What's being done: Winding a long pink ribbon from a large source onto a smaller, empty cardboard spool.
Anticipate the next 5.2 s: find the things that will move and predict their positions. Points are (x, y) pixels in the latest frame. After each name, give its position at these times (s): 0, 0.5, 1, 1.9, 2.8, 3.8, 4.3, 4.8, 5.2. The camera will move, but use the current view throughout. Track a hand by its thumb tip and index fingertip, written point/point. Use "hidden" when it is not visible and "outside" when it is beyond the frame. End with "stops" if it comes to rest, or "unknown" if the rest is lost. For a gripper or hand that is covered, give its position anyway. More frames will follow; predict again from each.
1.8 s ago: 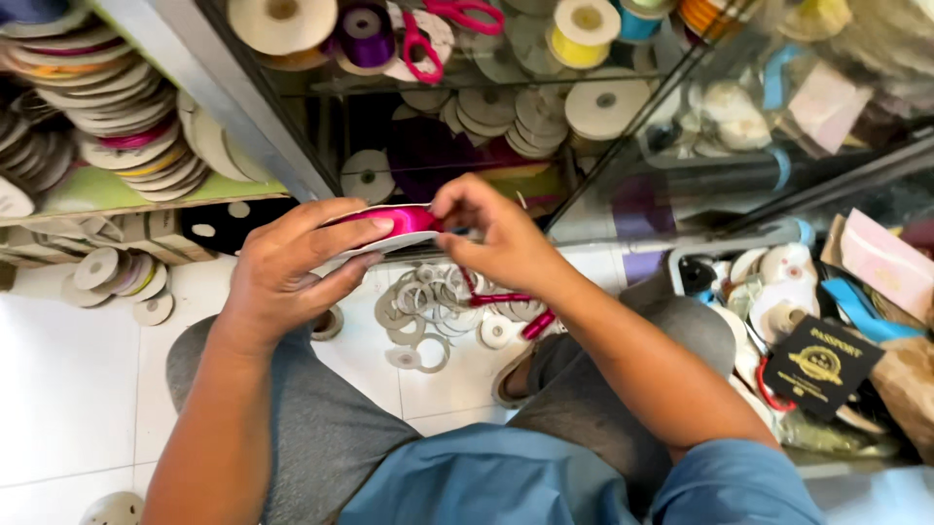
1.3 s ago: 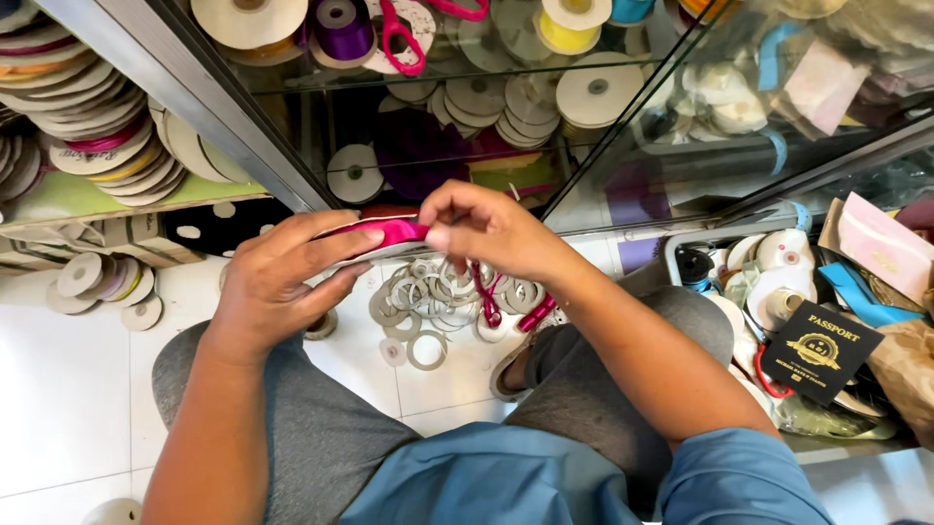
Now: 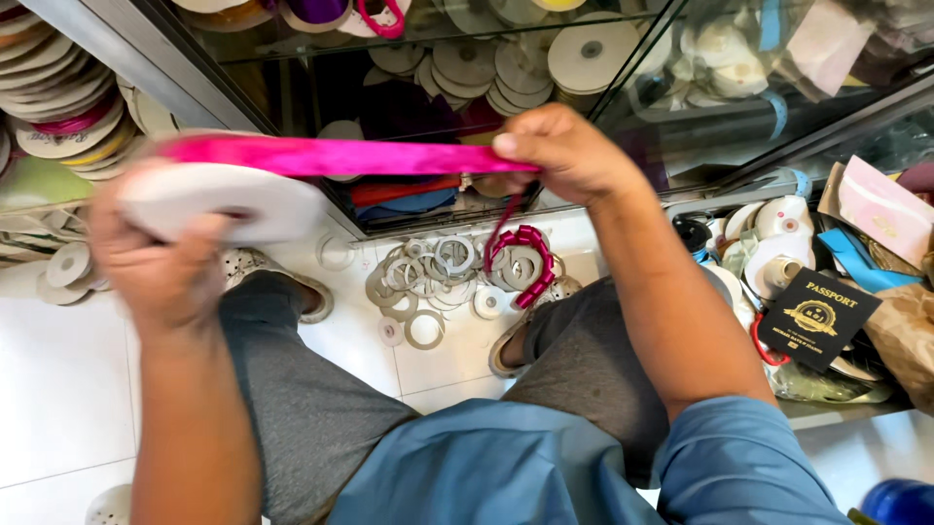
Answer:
white cardboard spool of pink ribbon: (222, 195) outside (8, 202) (385, 213) (417, 199) (436, 185) (472, 166) (470, 160) (472, 180)
left hand: (213, 224)/(152, 176) outside (14, 225)/outside (362, 237)/(374, 214) (391, 223)/(415, 208) (493, 370)/(477, 366) (651, 470)/(643, 452) unknown
right hand: (497, 146)/(520, 172) (644, 185)/(681, 194) (701, 206)/(692, 197) (441, 175)/(432, 200) (454, 192)/(472, 197) (479, 172)/(510, 178) (515, 158)/(540, 166) (511, 152)/(540, 161) (493, 170)/(519, 174)

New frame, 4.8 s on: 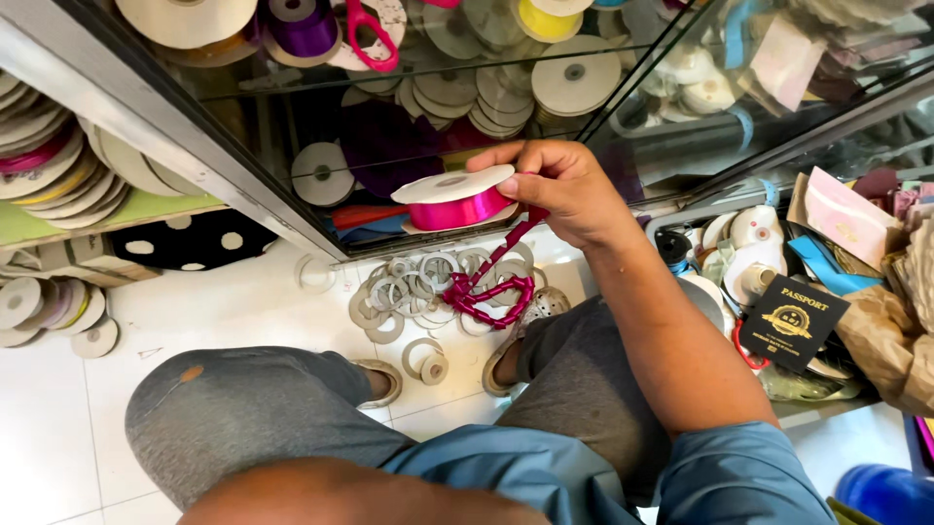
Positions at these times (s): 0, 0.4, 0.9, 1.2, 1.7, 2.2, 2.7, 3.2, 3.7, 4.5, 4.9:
white cardboard spool of pink ribbon: (455, 200) (458, 219) (460, 208) (455, 206) (450, 211) (451, 208) (445, 209) (446, 213) (446, 207) (440, 195) (429, 187)
right hand: (498, 191)/(527, 199) (479, 209)/(506, 212) (510, 184)/(526, 191) (494, 189)/(518, 196) (500, 182)/(523, 189) (484, 199)/(509, 201) (498, 186)/(524, 192) (474, 198)/(500, 202) (499, 175)/(521, 182) (501, 184)/(505, 188) (502, 189)/(489, 128)

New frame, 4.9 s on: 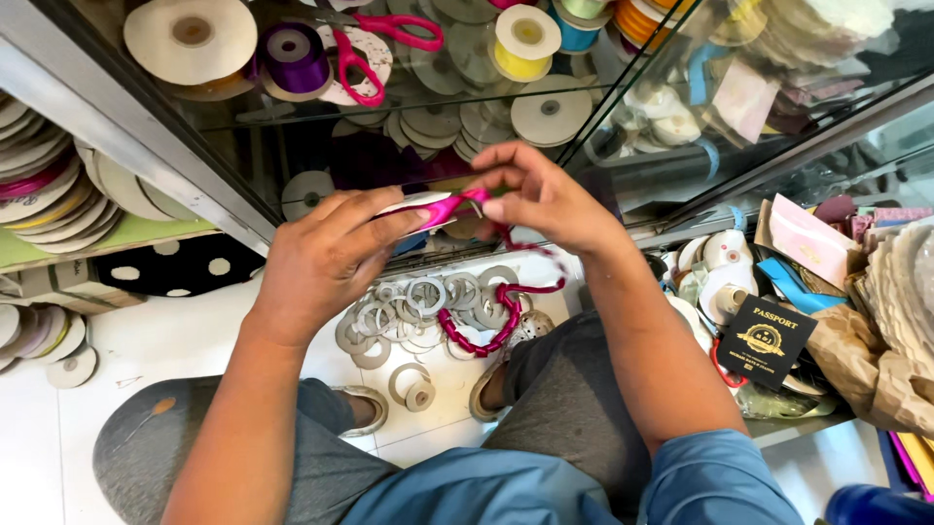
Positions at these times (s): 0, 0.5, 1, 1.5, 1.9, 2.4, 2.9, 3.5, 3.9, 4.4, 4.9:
white cardboard spool of pink ribbon: (419, 213) (417, 221) (411, 215) (411, 216) (412, 218) (400, 216) (330, 212) (345, 277) (352, 267) (373, 258) (387, 230)
left hand: (395, 231)/(418, 222) (402, 237)/(423, 224) (392, 234)/(412, 220) (389, 232)/(409, 222) (390, 233)/(411, 226) (389, 239)/(404, 221) (327, 233)/(341, 201) (339, 285)/(365, 256) (345, 284)/(369, 252) (359, 276)/(379, 252) (372, 263)/(363, 220)
right hand: (487, 215)/(474, 159) (459, 221)/(458, 191) (454, 211)/(449, 190) (479, 202)/(463, 201) (459, 217)/(461, 218) (559, 172)/(553, 190) (809, 185)/(812, 171) (403, 275)/(383, 240) (407, 226)/(401, 241) (418, 233)/(424, 245) (450, 220)/(455, 228)

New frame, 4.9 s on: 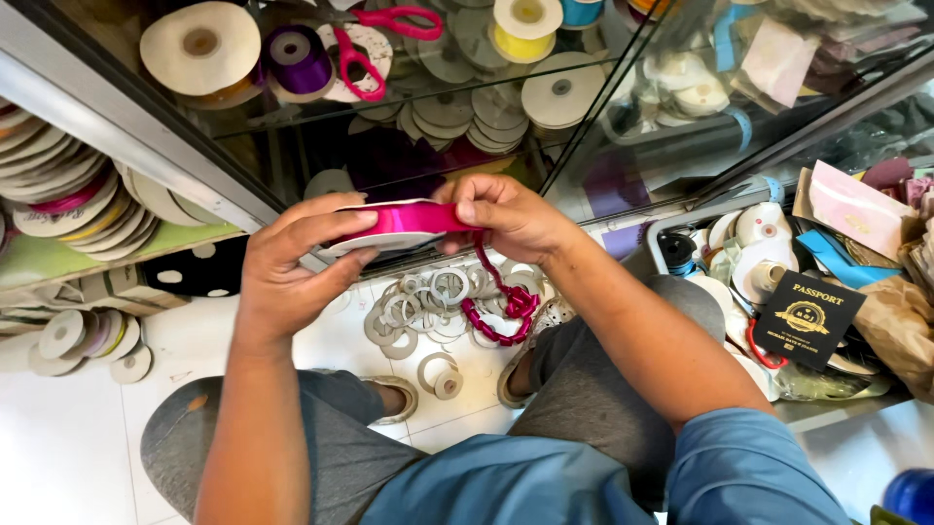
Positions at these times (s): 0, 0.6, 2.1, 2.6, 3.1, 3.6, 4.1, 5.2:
white cardboard spool of pink ribbon: (394, 226) (428, 241) (436, 225) (414, 226) (407, 229) (413, 227) (411, 221) (161, 237)
left hand: (381, 259)/(369, 218) (430, 260)/(444, 212) (421, 248)/(429, 233) (408, 244)/(417, 231) (406, 247)/(411, 234) (404, 246)/(411, 235) (406, 243)/(415, 229) (169, 261)/(163, 243)
right hand: (457, 212)/(462, 219) (442, 232)/(464, 233) (464, 198)/(483, 212) (453, 243)/(447, 206) (465, 228)/(454, 216) (468, 217)/(450, 205) (479, 221)/(465, 194) (763, 209)/(761, 198)

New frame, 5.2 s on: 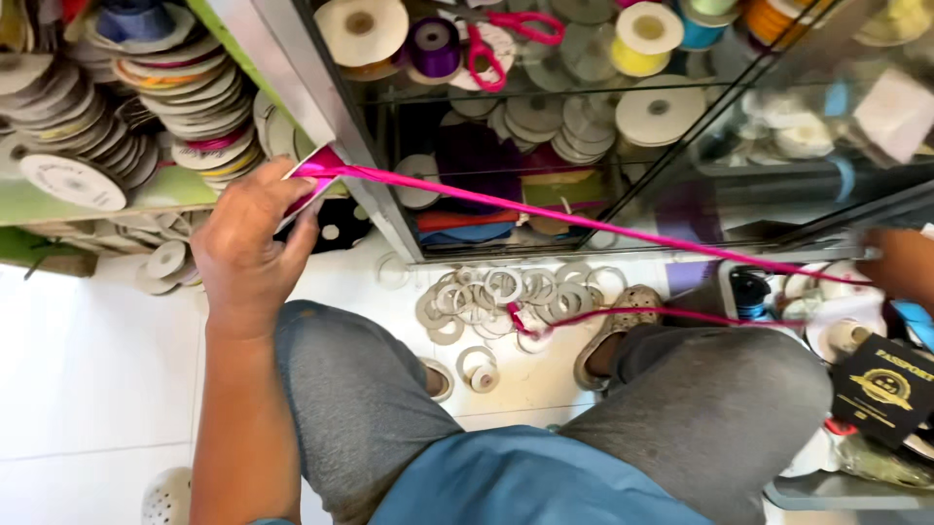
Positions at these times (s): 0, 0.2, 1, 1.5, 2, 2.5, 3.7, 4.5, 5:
white cardboard spool of pink ribbon: (306, 178) (345, 201) (490, 220) (493, 222) (498, 229) (500, 223) (524, 227) stops
left hand: (305, 200)/(309, 182) (360, 218)/(359, 202) (480, 237)/(490, 222) (482, 242)/(503, 223) (489, 246)/(513, 222) (493, 237)/(508, 210) (502, 241)/(524, 221) (499, 242)/(520, 187) (510, 244)/(520, 204)
right hand: (859, 265)/(858, 253) (906, 251)/(883, 236) (533, 228)/(523, 216) (563, 223)/(550, 241) (544, 219)/(535, 214) (544, 208)/(533, 197) (551, 230)/(565, 240) (538, 218)/(556, 225) (572, 202)/(589, 211)

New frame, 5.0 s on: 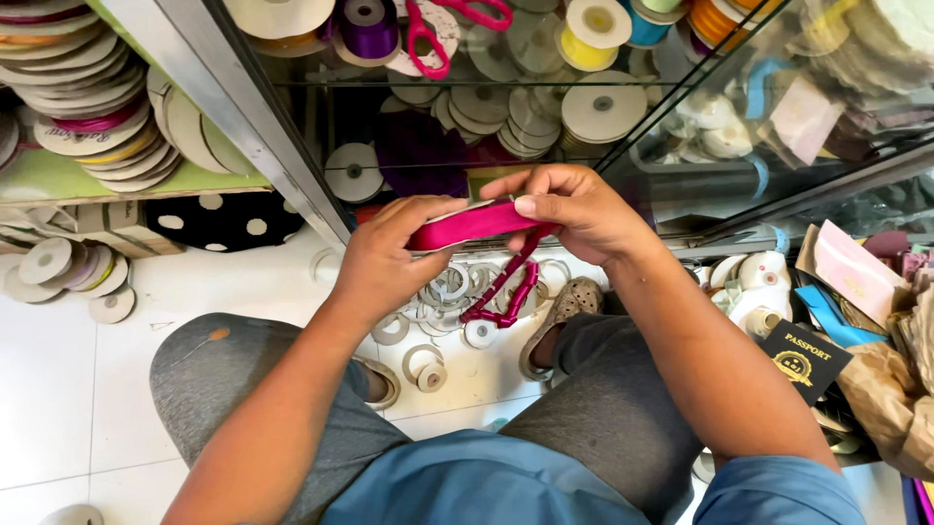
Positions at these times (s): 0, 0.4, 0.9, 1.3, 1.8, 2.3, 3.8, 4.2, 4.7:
white cardboard spool of pink ribbon: (460, 226) (459, 228) (461, 221) (469, 225) (475, 223) (478, 226) (486, 231) (472, 232) (469, 231)
left hand: (452, 248)/(461, 206) (456, 254)/(454, 207) (448, 246)/(455, 202) (466, 245)/(476, 232) (460, 241)/(469, 233) (462, 245)/(473, 235) (461, 254)/(472, 239) (454, 260)/(445, 236) (466, 258)/(487, 237)
right hand: (516, 205)/(533, 215) (519, 209)/(535, 216) (497, 210)/(521, 220) (500, 206)/(521, 221) (522, 212)/(518, 216) (522, 224)/(532, 223) (543, 213)/(558, 216) (511, 218)/(524, 224) (494, 224)/(517, 229)

